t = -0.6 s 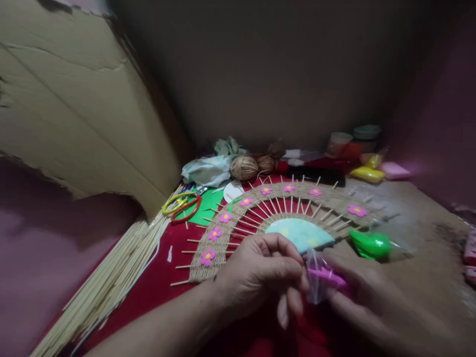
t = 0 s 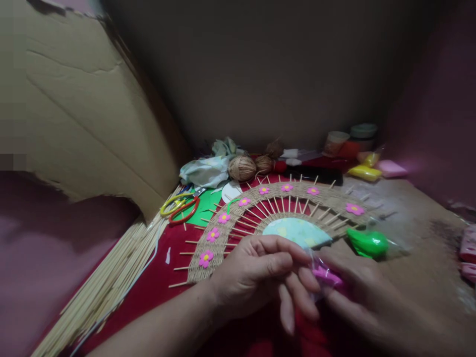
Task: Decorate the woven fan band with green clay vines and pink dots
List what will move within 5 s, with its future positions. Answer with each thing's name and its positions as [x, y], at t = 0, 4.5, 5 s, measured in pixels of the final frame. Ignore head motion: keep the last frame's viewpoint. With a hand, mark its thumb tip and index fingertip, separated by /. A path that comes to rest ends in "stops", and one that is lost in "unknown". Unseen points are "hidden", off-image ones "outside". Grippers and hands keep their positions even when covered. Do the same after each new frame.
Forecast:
clear bag of pink clay: [326, 276] hidden [340, 269]
left hand: [295, 259]/[308, 264] [219, 205]/[225, 203] [218, 200]/[223, 200]

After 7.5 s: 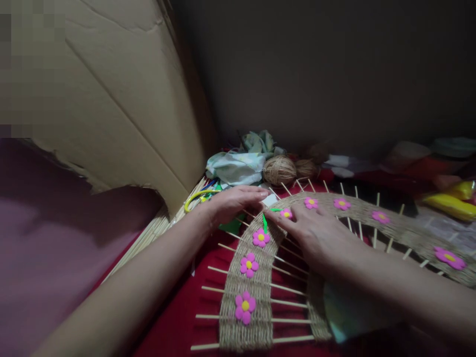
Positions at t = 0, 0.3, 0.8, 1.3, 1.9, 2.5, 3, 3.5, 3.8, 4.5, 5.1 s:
left hand: [270, 196]/[274, 196] [271, 193]/[274, 199] [270, 194]/[274, 197] [271, 193]/[275, 195] [271, 192]/[275, 196] [271, 192]/[274, 196] [269, 201]/[269, 195] [272, 218]/[272, 198] [274, 212]/[276, 196] [272, 204]/[274, 195] [270, 208]/[275, 195]
right hand: [300, 233]/[264, 210] [296, 237]/[261, 218] [306, 237]/[268, 217] [308, 233]/[266, 208] [311, 236]/[269, 215] [314, 237]/[269, 211] [426, 280]/[382, 246] [356, 272]/[306, 248] [297, 252]/[265, 234] [305, 242]/[265, 222] [309, 225]/[277, 208]

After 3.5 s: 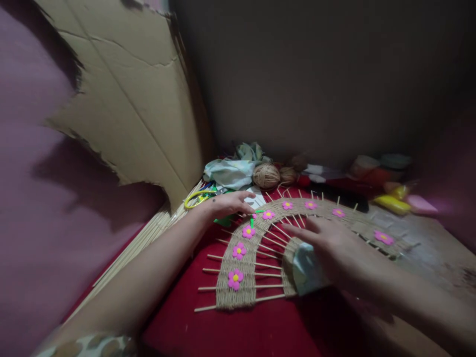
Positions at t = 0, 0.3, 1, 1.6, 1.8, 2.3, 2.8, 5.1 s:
clear bag of green clay: [392, 271] [392, 271] [392, 271] [392, 271] [392, 271] [392, 271] [392, 271] [350, 253]
left hand: [258, 212]/[260, 198] [259, 206]/[262, 196] [258, 200]/[261, 195] [257, 203]/[262, 195] [255, 202]/[262, 193] [255, 199]/[261, 190] [247, 185]/[247, 178] [367, 290]/[346, 255]
right hand: [317, 247]/[282, 232] [276, 236]/[253, 224] [283, 230]/[253, 215] [287, 217]/[264, 205] [285, 217]/[261, 205] [288, 215]/[263, 198] [362, 258]/[333, 236] unknown

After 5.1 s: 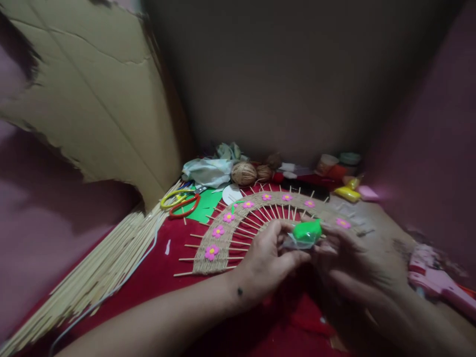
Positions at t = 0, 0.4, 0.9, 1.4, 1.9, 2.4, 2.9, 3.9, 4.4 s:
clear bag of green clay: [306, 233] [310, 235] [314, 244] [315, 267] [320, 265] [319, 276] [325, 288] [367, 263] [326, 294]
small piece of green clay: hidden hidden hidden hidden hidden hidden hidden [302, 251] [300, 240]
left hand: [314, 258]/[302, 235] [304, 240]/[304, 239] [298, 251]/[304, 258] [299, 258]/[303, 263] [299, 260]/[305, 261] [305, 274]/[308, 282] [310, 287]/[314, 292] [307, 256]/[299, 253] [304, 242]/[305, 240]

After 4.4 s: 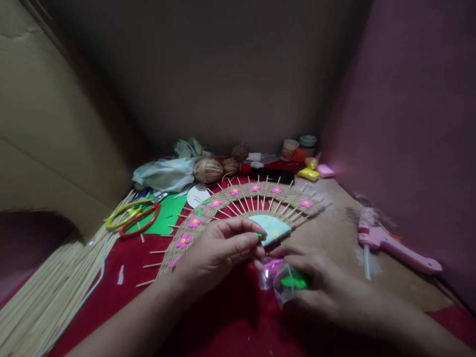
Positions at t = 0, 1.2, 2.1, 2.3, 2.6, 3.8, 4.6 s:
clear bag of green clay: [292, 282] [253, 223] stops
small piece of green clay: [260, 237] hidden [273, 242] [271, 240] [257, 238] hidden hidden
left hand: [262, 239]/[265, 235] [242, 210]/[245, 216] [280, 243]/[284, 236] [277, 232]/[280, 243] [275, 249]/[265, 241] [319, 281]/[304, 249] [343, 306]/[308, 243]
right hand: [286, 293]/[271, 292] [261, 225]/[248, 212] [306, 220]/[295, 207] [321, 205]/[308, 199] [297, 223]/[287, 229] [313, 274]/[304, 241] [303, 282]/[305, 238]

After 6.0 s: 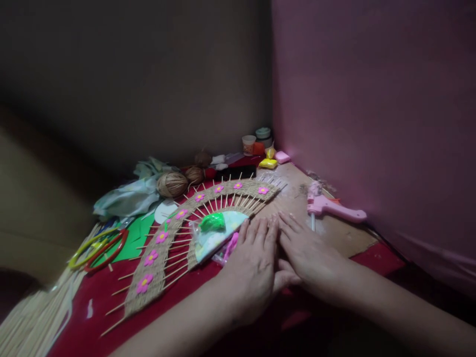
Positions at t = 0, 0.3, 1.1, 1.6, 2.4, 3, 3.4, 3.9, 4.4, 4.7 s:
small piece of green clay: hidden hidden [270, 247] [263, 240] hidden hidden [259, 250] [269, 225] hidden hidden
left hand: [299, 274]/[275, 223] [304, 311]/[280, 249] [310, 328]/[278, 251] [291, 293]/[262, 232] [304, 307]/[276, 244] [311, 315]/[284, 246] [311, 320]/[284, 249] [284, 271]/[263, 219] [294, 270]/[273, 224] [296, 288]/[269, 233]
right hand: [273, 255]/[267, 223] [275, 277]/[268, 241] [277, 271]/[270, 237] [266, 263]/[264, 229] [268, 273]/[269, 235] [275, 281]/[273, 238] [273, 284]/[273, 240] [272, 259]/[277, 217] [275, 261]/[268, 228] [267, 258]/[268, 222]

